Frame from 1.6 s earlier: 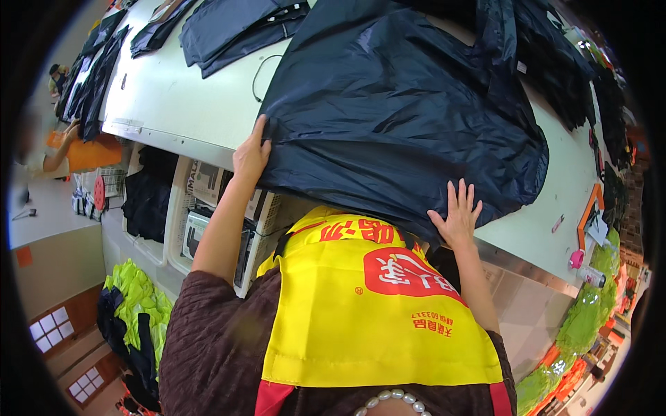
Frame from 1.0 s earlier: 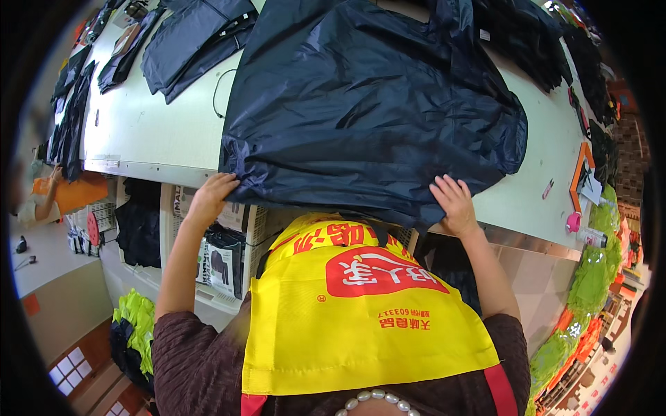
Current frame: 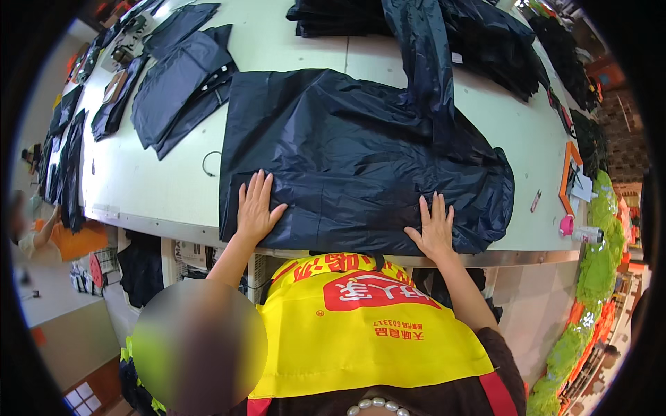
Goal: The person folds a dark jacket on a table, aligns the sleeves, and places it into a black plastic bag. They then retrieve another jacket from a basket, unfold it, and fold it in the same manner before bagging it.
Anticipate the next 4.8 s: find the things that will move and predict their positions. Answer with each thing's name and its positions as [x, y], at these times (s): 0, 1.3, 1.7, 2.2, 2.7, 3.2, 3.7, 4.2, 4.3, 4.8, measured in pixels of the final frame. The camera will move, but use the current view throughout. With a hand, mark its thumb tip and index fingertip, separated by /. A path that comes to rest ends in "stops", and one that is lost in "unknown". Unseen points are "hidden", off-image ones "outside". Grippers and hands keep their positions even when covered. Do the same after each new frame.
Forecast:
dark navy jacket: [359, 166] [369, 140] [362, 136] [346, 104] [344, 147] [344, 151] [349, 149] stops
left hand: [284, 206]/[270, 177] [245, 72]/[224, 66] [407, 111]/[411, 98] [420, 128]/[420, 97] [341, 149]/[342, 123] [235, 94]/[230, 99] [235, 91]/[246, 95] [242, 76]/[248, 79] [250, 81]/[254, 80] [249, 87]/[258, 87]
right hand: [408, 228]/[423, 197] [476, 117]/[481, 121] [456, 83]/[470, 88] [421, 8]/[423, 1] [423, 131]/[417, 101] [453, 129]/[441, 114] [432, 122]/[429, 95] [401, 117]/[413, 89] [404, 120]/[417, 91] [421, 130]/[441, 108]

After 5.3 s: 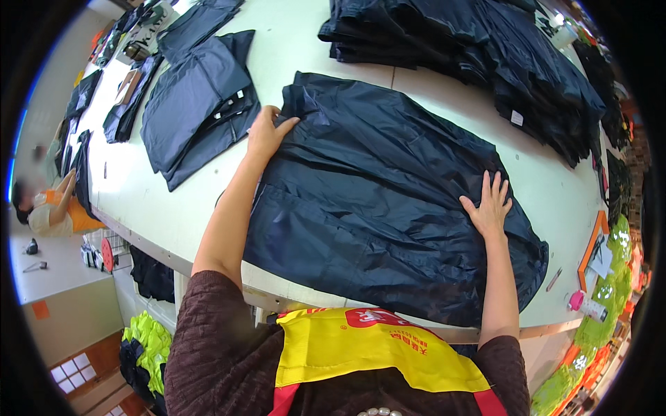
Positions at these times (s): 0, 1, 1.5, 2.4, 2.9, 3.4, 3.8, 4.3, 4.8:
dark navy jacket: [387, 203] [370, 243] [397, 238] [420, 234] [412, 235] [416, 235] [468, 241] [468, 241] [468, 251]
folded dark trousers: hidden hidden hidden [401, 8] outside [452, 81] [377, 245] [390, 239] [390, 239]
left hand: [295, 120]/[273, 109] [243, 213]/[241, 194] [253, 231]/[253, 222] [350, 231]/[340, 217] [365, 241]/[354, 228] [379, 246]/[357, 225] [374, 304]/[372, 279] [387, 276]/[397, 236] unknown
right hand: [463, 198]/[488, 173] [464, 294]/[466, 277] [374, 268]/[384, 234] [322, 286]/[323, 272] [410, 11]/outside [518, 132]/[496, 92] [443, 277]/[424, 274] [483, 266]/[482, 247] [553, 247]/[550, 226]

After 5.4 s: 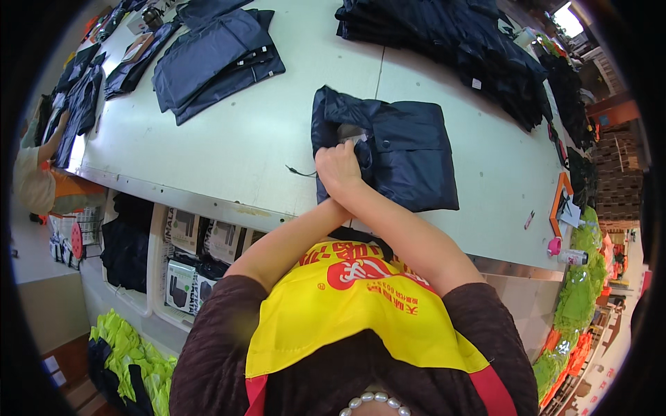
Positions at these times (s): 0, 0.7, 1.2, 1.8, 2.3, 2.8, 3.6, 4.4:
dark navy jacket: [390, 154] [378, 165] [373, 170] [373, 169] [386, 163] [406, 173] [474, 188] [412, 179]
black plastic bag: [211, 54] [211, 54] [211, 54] [211, 54] [211, 54] [211, 54] [292, 117] [313, 135]
left hand: [378, 211]/[380, 193] [397, 169]/[403, 133] [385, 176]/[386, 147] [335, 188]/[363, 178] [367, 184]/[370, 173] [341, 98]/[342, 93] [314, 160]/[312, 157] [334, 180]/[334, 171]
right hand: [325, 163]/[328, 163] [440, 196]/[431, 192] [386, 147]/[421, 137] [391, 156]/[415, 141] [370, 154]/[396, 143] [404, 188]/[414, 152] [473, 177]/[479, 171] [413, 197]/[429, 165]

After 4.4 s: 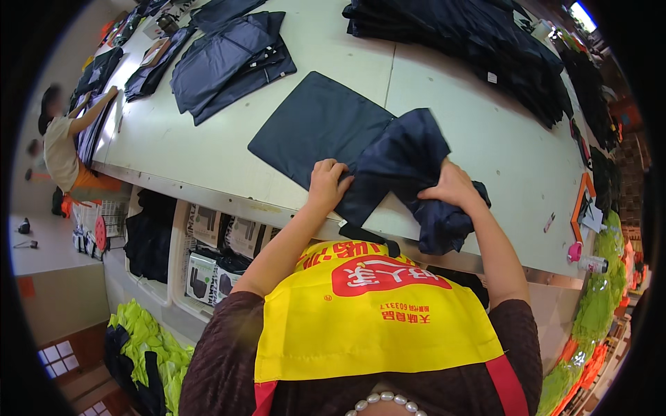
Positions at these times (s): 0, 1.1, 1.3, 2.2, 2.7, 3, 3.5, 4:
dark navy jacket: [425, 177] [411, 190] [404, 199] [403, 197] [406, 152] [396, 162] [393, 174] [394, 175]
black plastic bag: [323, 133] [343, 109] [336, 95] [421, 124] [413, 122] [413, 122] [397, 126] [394, 121]
left hand: [345, 178]/[344, 169] [362, 176]/[364, 170] [364, 171]/[373, 160] [345, 215]/[354, 194] [387, 183]/[382, 193] [379, 180]/[370, 195] [377, 203]/[364, 215] [381, 163]/[394, 137]
right hand: [423, 195]/[441, 162] [401, 178]/[409, 159] [396, 171]/[393, 158] [406, 152]/[394, 149] [406, 127]/[406, 124] [393, 191]/[404, 141] [384, 175]/[371, 160] [408, 166]/[408, 157]

